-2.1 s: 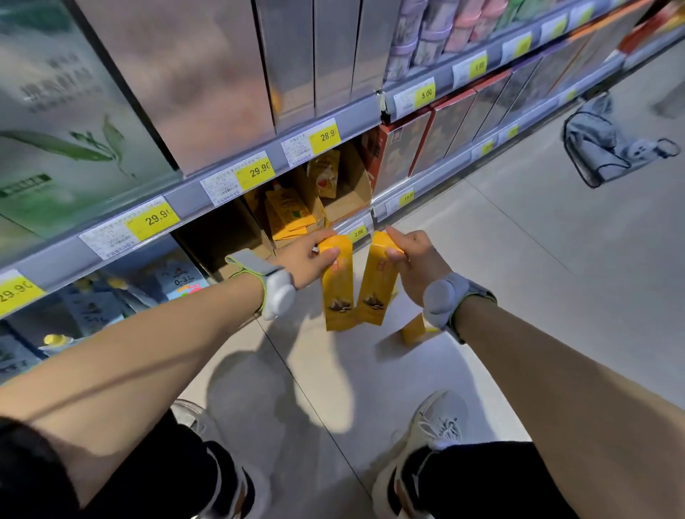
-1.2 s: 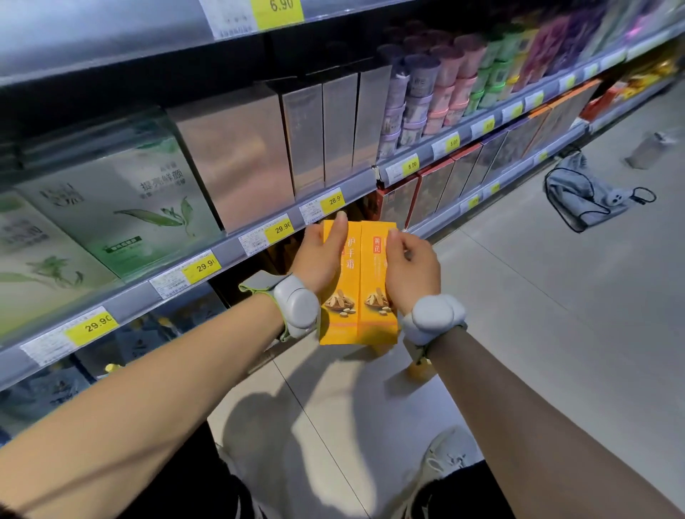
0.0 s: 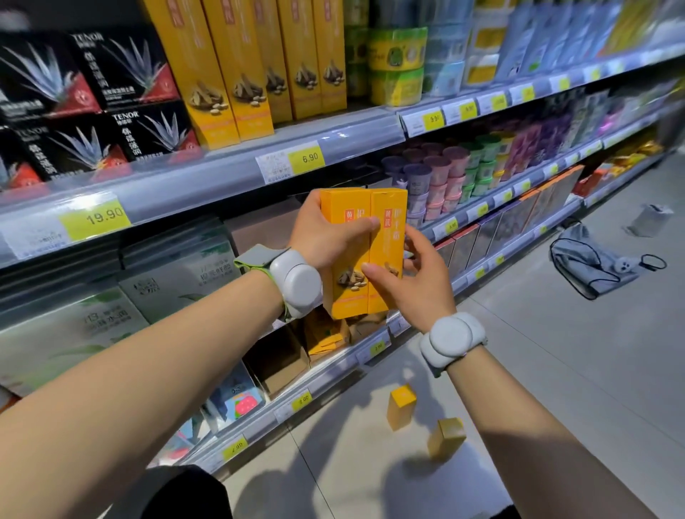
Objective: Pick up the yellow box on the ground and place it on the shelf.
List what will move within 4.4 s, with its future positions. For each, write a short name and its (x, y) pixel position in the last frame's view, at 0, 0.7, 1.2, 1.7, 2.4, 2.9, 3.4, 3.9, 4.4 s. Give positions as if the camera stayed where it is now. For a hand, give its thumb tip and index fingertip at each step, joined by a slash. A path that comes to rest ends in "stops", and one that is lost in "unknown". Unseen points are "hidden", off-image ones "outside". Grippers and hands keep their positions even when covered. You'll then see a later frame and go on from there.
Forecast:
tall yellow box: (347, 254) (357, 175) (345, 88) (313, 24) (284, 49) (282, 57) (281, 59) (280, 61) (284, 73)
tall yellow box: (386, 250) (402, 168) (392, 81) (364, 10) (329, 43) (320, 57) (316, 57) (315, 57) (318, 63)
left hand: (376, 220)/(346, 198) (384, 137)/(354, 111) (373, 21)/(338, 5) outside outside outside (268, 1)/outside (264, 4)/outside (294, 18)/outside
right hand: (367, 268)/(388, 229) (381, 183)/(405, 141) (365, 98)/(400, 49) (340, 31)/outside (305, 60)/(340, 13) (303, 69)/(338, 22) (297, 85)/(334, 39) (300, 98)/(332, 48) (325, 87)/(354, 33)

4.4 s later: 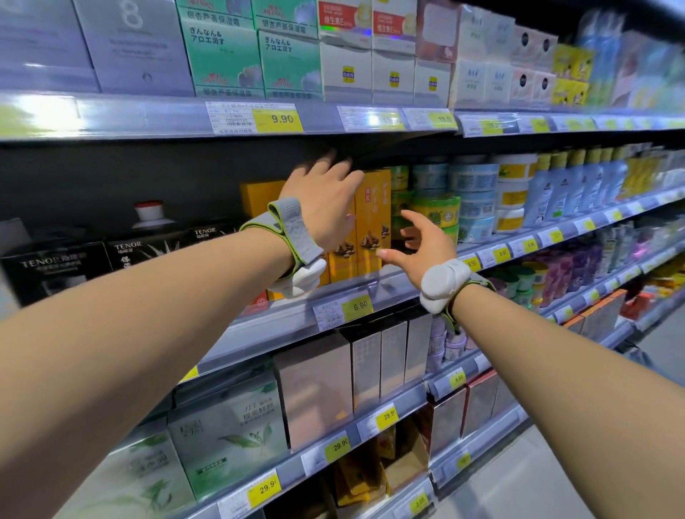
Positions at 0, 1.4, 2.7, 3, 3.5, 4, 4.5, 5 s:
left hand: (356, 206)/(363, 162) (453, 439)/(455, 403) (470, 502)/(467, 477) (471, 510)/(469, 486) outside/(456, 513) outside outside outside
right hand: (377, 250)/(401, 209) (467, 412)/(481, 379) (499, 508)/(512, 489) outside/(518, 518) outside outside outside outside

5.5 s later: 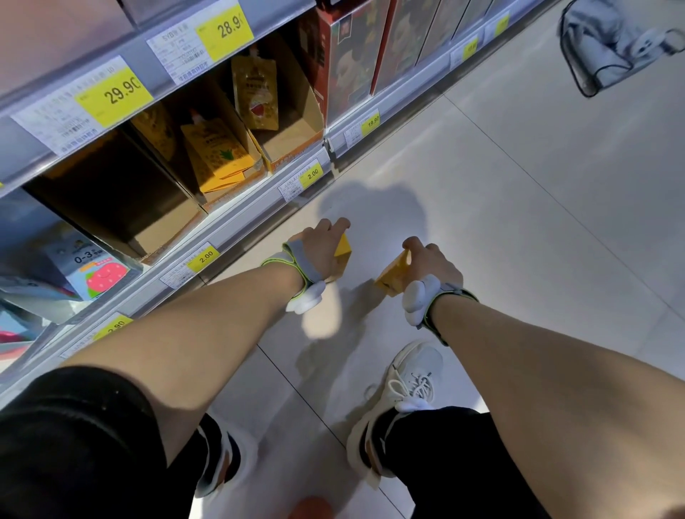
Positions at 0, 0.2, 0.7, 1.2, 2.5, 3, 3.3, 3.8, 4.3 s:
tall yellow box: (339, 257) (337, 258) (325, 244) (331, 206) (235, 122) hidden hidden hidden hidden
tall yellow box: (395, 274) (389, 269) (376, 231) (398, 170) (343, 80) hidden hidden hidden hidden
left hand: (336, 258)/(342, 225) (335, 257)/(337, 219) (335, 238)/(322, 195) (330, 159)/(311, 184) outside unknown
right hand: (409, 276)/(407, 245) (403, 265)/(401, 229) (384, 218)/(413, 183) (417, 122)/(452, 115) (335, 46)/outside unknown

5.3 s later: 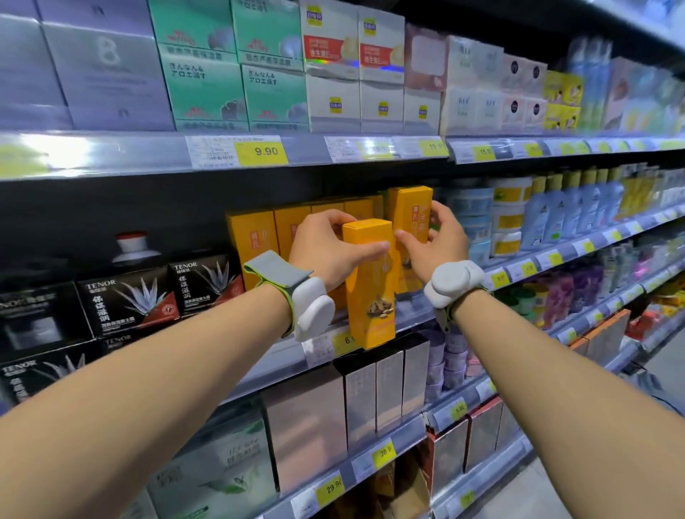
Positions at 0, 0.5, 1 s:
tall yellow box: (411, 238) (388, 216) (388, 211)
right hand: (393, 229)/(419, 203) (374, 237)/(399, 214) (409, 238)/(408, 218)

